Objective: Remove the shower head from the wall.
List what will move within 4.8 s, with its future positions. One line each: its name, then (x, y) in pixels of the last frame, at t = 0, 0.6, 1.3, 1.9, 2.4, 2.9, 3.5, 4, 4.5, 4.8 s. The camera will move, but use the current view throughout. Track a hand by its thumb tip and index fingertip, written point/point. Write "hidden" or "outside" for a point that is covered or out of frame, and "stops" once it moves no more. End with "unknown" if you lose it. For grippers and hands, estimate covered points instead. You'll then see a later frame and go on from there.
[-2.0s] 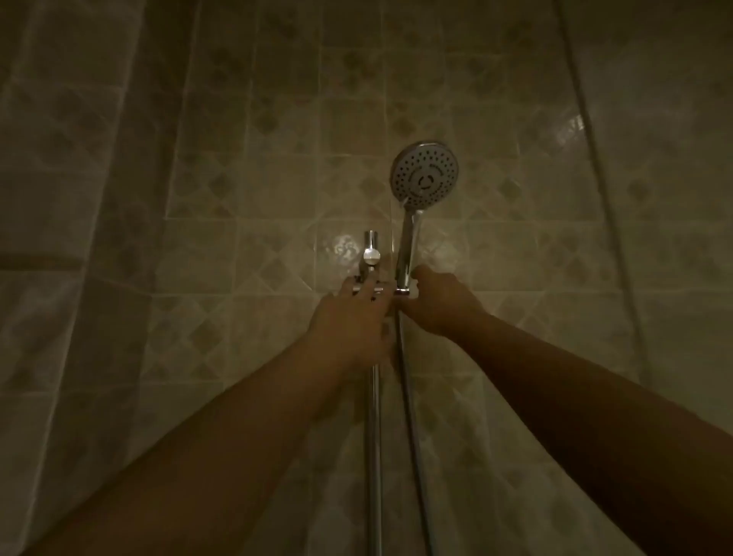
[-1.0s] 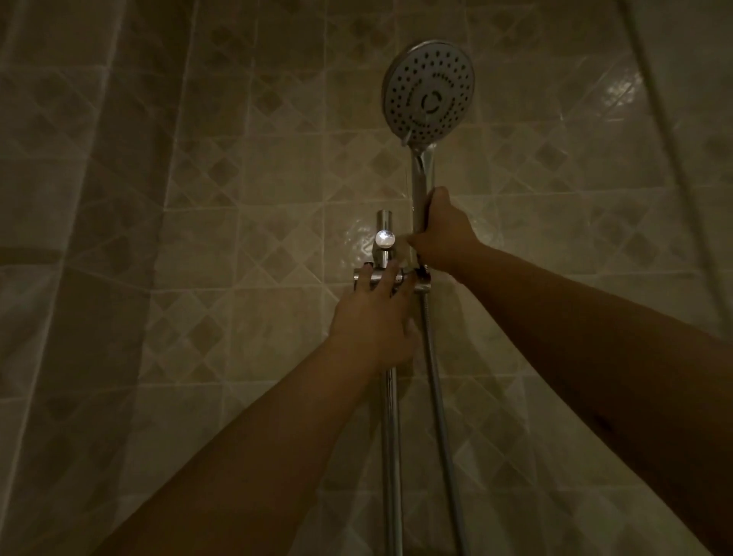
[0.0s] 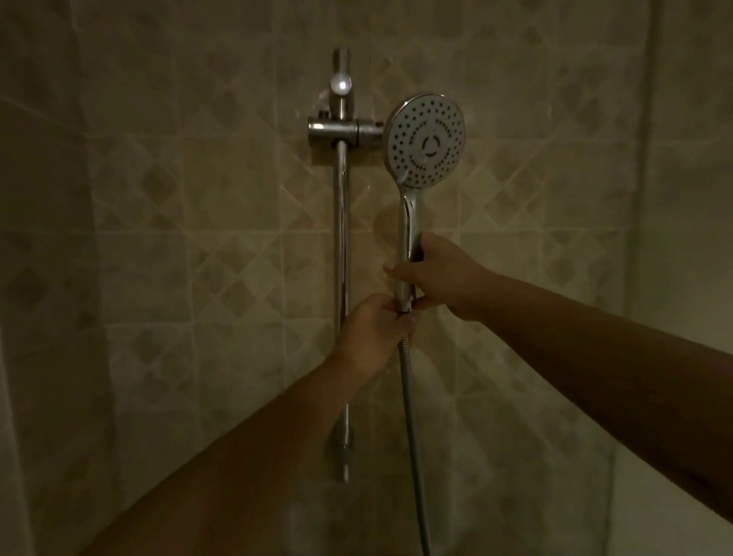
chrome handheld shower head: (418, 174) (430, 295) (445, 338) (459, 362) (449, 356) (449, 361) (443, 364) (451, 361) stops
flexible metal shower hose: (411, 436) outside outside outside outside outside outside outside stops
left hand: (415, 315)/(411, 314) (419, 430)/(428, 426) (433, 460)/(419, 447) (424, 481)/(415, 466) (425, 481)/(419, 465) (425, 488)/(425, 475) (413, 486)/(422, 480) (416, 486)/(427, 482) (419, 477)/(414, 481) (424, 484)/(432, 481)
right hand: (385, 265)/(401, 262) (393, 386)/(410, 369) (399, 431)/(411, 403) (412, 444)/(421, 404) (408, 446)/(408, 399) (408, 452)/(407, 416) (408, 457)/(408, 408) (412, 451)/(411, 413) (412, 442)/(413, 407) (415, 448)/(413, 416)

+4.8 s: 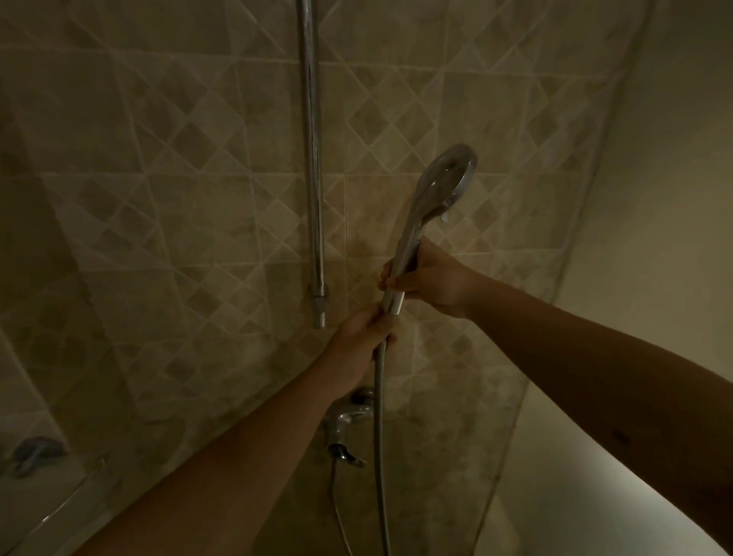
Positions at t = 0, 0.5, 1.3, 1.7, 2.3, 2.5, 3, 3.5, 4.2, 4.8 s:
chrome handheld shower head: (427, 204) (422, 201) (411, 197) (416, 199) (419, 197) (417, 198) (414, 195) (413, 196) (426, 180) (429, 159)
flexible metal shower hose: (378, 441) (378, 441) (371, 437) (369, 437) (374, 442) (371, 441) (375, 435) (373, 434) (381, 433) (369, 393)
left hand: (394, 315)/(401, 314) (385, 315)/(395, 313) (388, 320)/(385, 320) (391, 318)/(384, 320) (384, 316)/(397, 317) (394, 325)/(384, 317) (391, 318)/(383, 313) (393, 315)/(388, 307) (379, 313)/(391, 308) (378, 273)/(381, 263)
right hand: (387, 287)/(386, 260) (380, 284)/(382, 252) (372, 284)/(375, 244) (374, 281)/(376, 250) (380, 282)/(382, 250) (378, 280)/(379, 245) (376, 281)/(377, 244) (376, 282)/(379, 245) (384, 268)/(383, 233) (389, 251)/(388, 223)

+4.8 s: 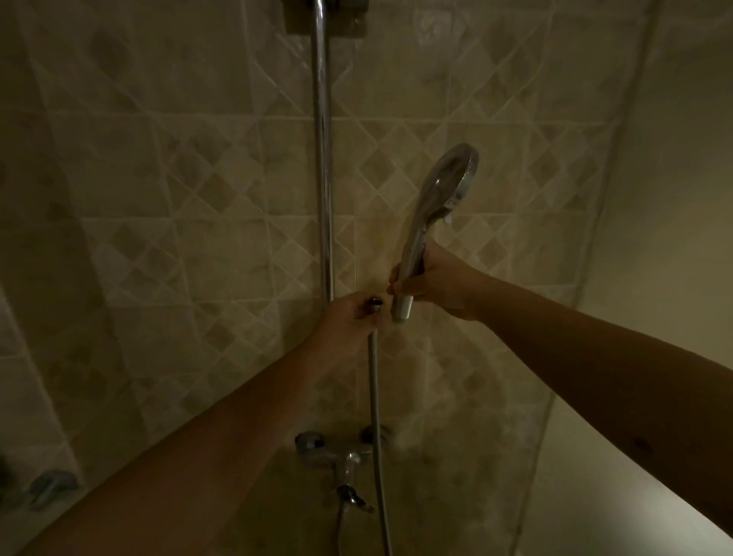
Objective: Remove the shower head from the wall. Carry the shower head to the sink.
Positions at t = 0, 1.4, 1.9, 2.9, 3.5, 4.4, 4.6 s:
chrome handheld shower head: (432, 206) outside outside outside outside (399, 199) (396, 265)
flexible metal shower hose: (376, 433) (376, 167) (378, 152) (363, 169) (369, 199) (376, 246) (376, 246)
left hand: (385, 312)/(388, 302) outside outside outside (368, 1)/outside (413, 294)/(401, 273) (418, 352)/(414, 322)
right hand: (395, 292)/(394, 264) (380, 21)/(380, 0) (378, 12)/outside (365, 39)/(360, 17) (364, 56)/(356, 35) (362, 278)/(384, 264) (366, 339)/(384, 326)

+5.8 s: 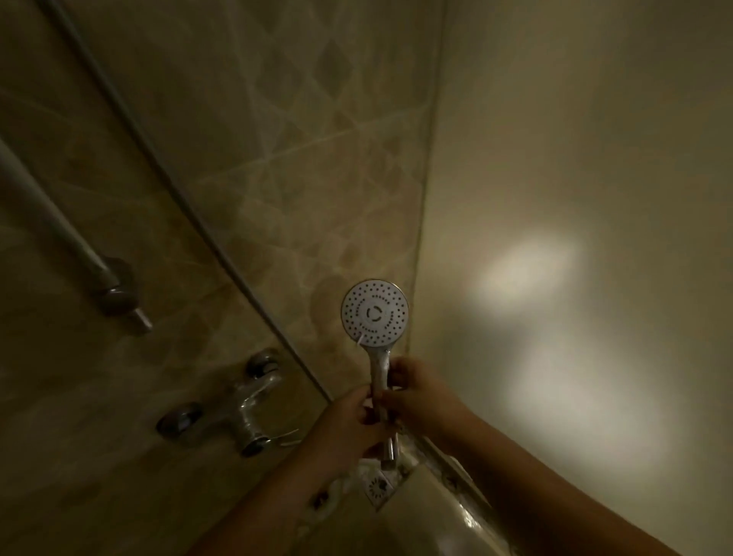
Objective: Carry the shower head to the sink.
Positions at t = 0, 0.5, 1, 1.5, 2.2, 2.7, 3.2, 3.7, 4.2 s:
chrome handheld shower head: (377, 337) (555, 423) outside outside hidden hidden hidden hidden hidden
left hand: (399, 421)/(398, 397) (529, 524)/(543, 496) outside outside unknown
right hand: (379, 400)/(376, 381) (518, 485)/(527, 462) outside outside unknown

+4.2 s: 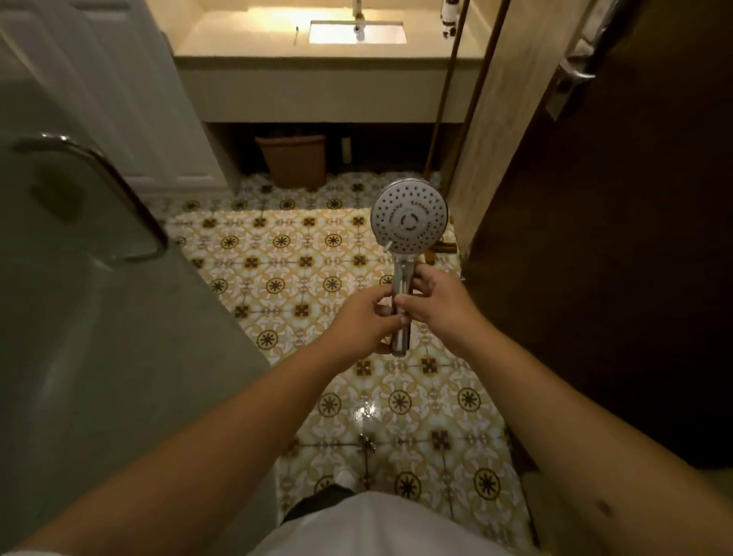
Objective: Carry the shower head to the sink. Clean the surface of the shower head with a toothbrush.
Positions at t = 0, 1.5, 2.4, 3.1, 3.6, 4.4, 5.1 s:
chrome handheld shower head: (407, 242) (285, 69) (264, 14) outside (264, 13) (273, 24) (270, 17)
toothbrush with dark bristles: (295, 36) (295, 36) (295, 36) (295, 36) (295, 36) (296, 36) (281, 1)
left hand: (405, 317)/(412, 298) (300, 102)/(301, 99) (273, 37)/(274, 29) (263, 12)/(267, 10) (267, 21)/(270, 25) (274, 28)/(277, 32) (272, 23)/(274, 27)
right hand: (396, 301)/(392, 274) (292, 98)/(281, 84) (265, 36)/(262, 33) (259, 14)/(259, 13) (264, 15)/(268, 24) (299, 42)/(299, 43) (288, 4)/(284, 7)

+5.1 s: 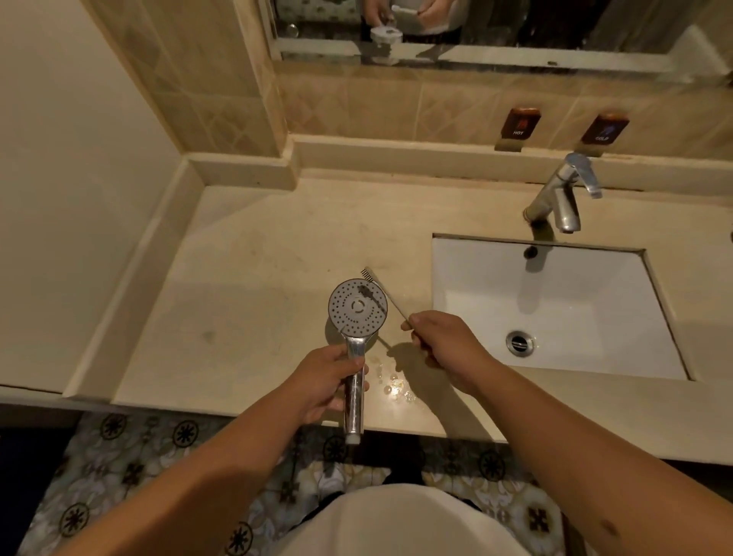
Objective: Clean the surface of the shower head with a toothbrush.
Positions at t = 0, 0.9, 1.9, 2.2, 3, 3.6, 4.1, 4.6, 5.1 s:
chrome handheld shower head: (357, 329) (361, 317) (349, 315) (350, 312) (343, 305) (338, 304) (340, 304) (343, 307) (342, 313)
toothbrush with dark bristles: (393, 302) (371, 315) (394, 291) (385, 299) (370, 316) (386, 310) (388, 300) (396, 289) (394, 284)
left hand: (362, 362)/(366, 358) (363, 352)/(367, 345) (351, 348)/(354, 342) (351, 345)/(355, 341) (344, 336)/(348, 337) (338, 337)/(344, 336) (340, 337)/(346, 338) (343, 343)/(349, 339) (340, 347)/(346, 340)
right hand: (413, 316)/(401, 330) (390, 319)/(391, 342) (410, 297)/(410, 317) (404, 303)/(407, 325) (393, 322)/(399, 344) (408, 317)/(408, 336) (409, 312)/(407, 330) (411, 299)/(404, 314) (408, 292)/(402, 309)

